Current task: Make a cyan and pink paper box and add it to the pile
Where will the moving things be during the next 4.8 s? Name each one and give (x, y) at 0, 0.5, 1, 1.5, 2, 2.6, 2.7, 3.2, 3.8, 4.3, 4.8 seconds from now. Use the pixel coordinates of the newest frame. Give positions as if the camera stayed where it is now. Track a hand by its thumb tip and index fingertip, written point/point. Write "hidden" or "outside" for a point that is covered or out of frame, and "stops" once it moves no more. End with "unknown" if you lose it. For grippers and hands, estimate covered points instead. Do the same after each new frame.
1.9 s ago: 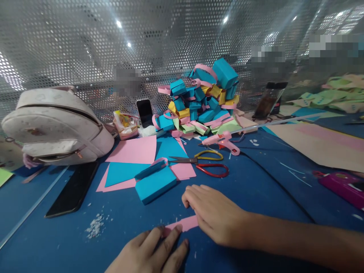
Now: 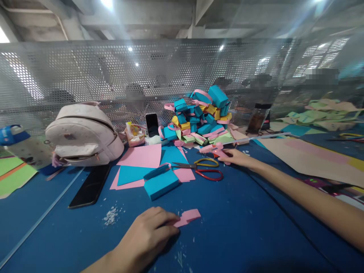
pink paper strip: (185, 218) (176, 200) (172, 193) (175, 193) stops
pink hot glue gun: (216, 150) (219, 154) (200, 188) (203, 188) (203, 188) (203, 192) stops
left hand: (173, 233)/(182, 231) (162, 210)/(170, 211) (159, 204)/(166, 204) (161, 203)/(169, 205) (161, 203)/(168, 206) (162, 203)/(169, 205) (161, 203)/(170, 205) (163, 203)/(171, 205) (162, 203)/(171, 204) (161, 204)/(170, 205) (161, 200)/(167, 203)
right hand: (217, 157)/(216, 154) (218, 161)/(215, 168) (204, 198)/(200, 205) (206, 199)/(204, 205) (207, 199)/(199, 202) (208, 204)/(195, 193) (207, 204)/(195, 193) (207, 203)/(193, 191) (206, 205)/(196, 196) (206, 204)/(194, 194) (207, 206)/(198, 201)

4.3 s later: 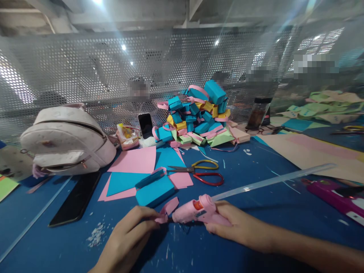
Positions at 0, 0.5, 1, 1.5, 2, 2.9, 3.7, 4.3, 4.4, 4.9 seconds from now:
pink paper strip: (167, 209) (167, 211) (168, 215) (167, 216) (168, 215) (168, 210) (172, 211) (173, 227) stops
pink hot glue gun: (199, 210) (200, 211) (216, 200) (232, 149) (234, 151) (237, 154) stops
left hand: (151, 225)/(162, 225) (150, 220)/(157, 223) (148, 222)/(156, 226) (147, 224)/(155, 228) (146, 224)/(155, 228) (157, 227)/(159, 220) (161, 212)/(160, 212) (163, 220)/(162, 232) (164, 222)/(163, 234) (165, 225)/(162, 237)
right hand: (204, 225)/(190, 208) (206, 227)/(195, 218) (226, 216)/(215, 216) (227, 156)/(232, 161) unknown

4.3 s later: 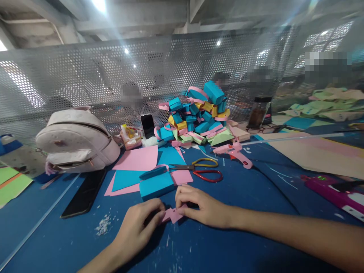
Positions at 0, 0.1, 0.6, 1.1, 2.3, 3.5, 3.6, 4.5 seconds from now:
pink paper strip: (172, 215) (173, 216) (174, 216) (174, 216) (172, 216) (180, 218) (180, 218) (175, 217)
left hand: (164, 209)/(163, 220) (164, 211)/(163, 222) (165, 214)/(163, 224) (166, 214)/(163, 224) (167, 221)/(166, 214) (171, 234)/(179, 223) (173, 236)/(179, 223) (161, 217)/(164, 215)
right hand: (178, 211)/(181, 215) (178, 211)/(181, 216) (178, 212)/(183, 215) (179, 212)/(184, 214) (182, 218)/(176, 211) (189, 207)/(184, 218) (189, 207)/(184, 218) (183, 214)/(179, 211)

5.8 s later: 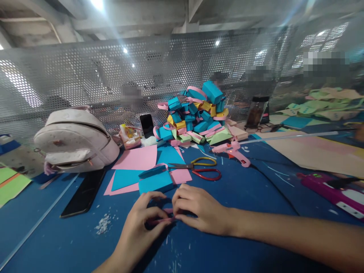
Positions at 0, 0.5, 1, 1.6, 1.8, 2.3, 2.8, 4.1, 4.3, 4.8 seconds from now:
pink paper strip: (169, 215) (168, 214) (168, 213) (169, 217) (170, 217) (170, 218) (171, 222) (170, 219) stops
left hand: (170, 218)/(171, 224) (169, 219)/(173, 224) (169, 219)/(172, 225) (171, 221)/(176, 227) (170, 218)/(176, 224) (169, 218)/(170, 226) (175, 228)/(171, 234) (173, 224)/(173, 230) (172, 222)/(170, 231) (168, 216)/(175, 226)
right hand: (177, 216)/(176, 215) (176, 218)/(175, 218) (177, 218)/(175, 218) (177, 223)/(175, 222) (176, 223)/(175, 221) (177, 222)/(176, 221) (177, 225)/(178, 225) (177, 223)/(178, 220) stops

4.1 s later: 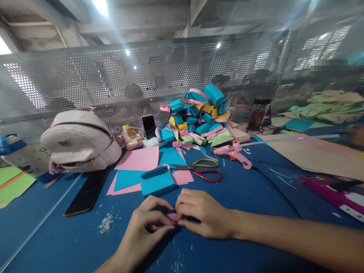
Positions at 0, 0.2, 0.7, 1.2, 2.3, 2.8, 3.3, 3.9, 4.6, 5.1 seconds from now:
pink paper strip: (172, 218) (173, 219) (173, 217) (173, 220) (172, 207) (170, 209) (172, 208) (172, 214) stops
left hand: (175, 223)/(176, 229) (174, 221)/(173, 230) (171, 215)/(178, 225) (172, 219)/(171, 230) (166, 206)/(168, 213) (168, 208)/(173, 214) (167, 209)/(168, 216) (172, 219)/(174, 225) (175, 222)/(179, 227) (175, 221)/(180, 226)
right hand: (180, 222)/(181, 220) (179, 222)/(181, 220) (179, 222)/(179, 221) (178, 223)/(180, 221) (179, 202)/(181, 205) (179, 204)/(180, 208) (180, 213)/(180, 210) (176, 231)/(177, 221) (178, 219)/(177, 222) (179, 219)/(177, 221)

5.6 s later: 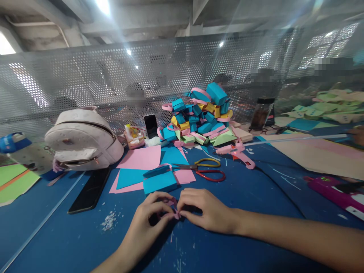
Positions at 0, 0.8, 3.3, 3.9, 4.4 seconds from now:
pink paper strip: (175, 210) (174, 206) (178, 219) (165, 223) (163, 228)
pink hot glue gun: (235, 150) (235, 150) (196, 195) (175, 204) (170, 208)
left hand: (175, 212)/(178, 218) (167, 205)/(170, 205) (154, 270)/(172, 259) (147, 250)/(161, 235) (141, 254)/(162, 235)
right hand: (182, 212)/(179, 216) (179, 206)/(179, 207) (202, 206)/(208, 210) (181, 217)/(185, 219) (178, 219)/(173, 218)

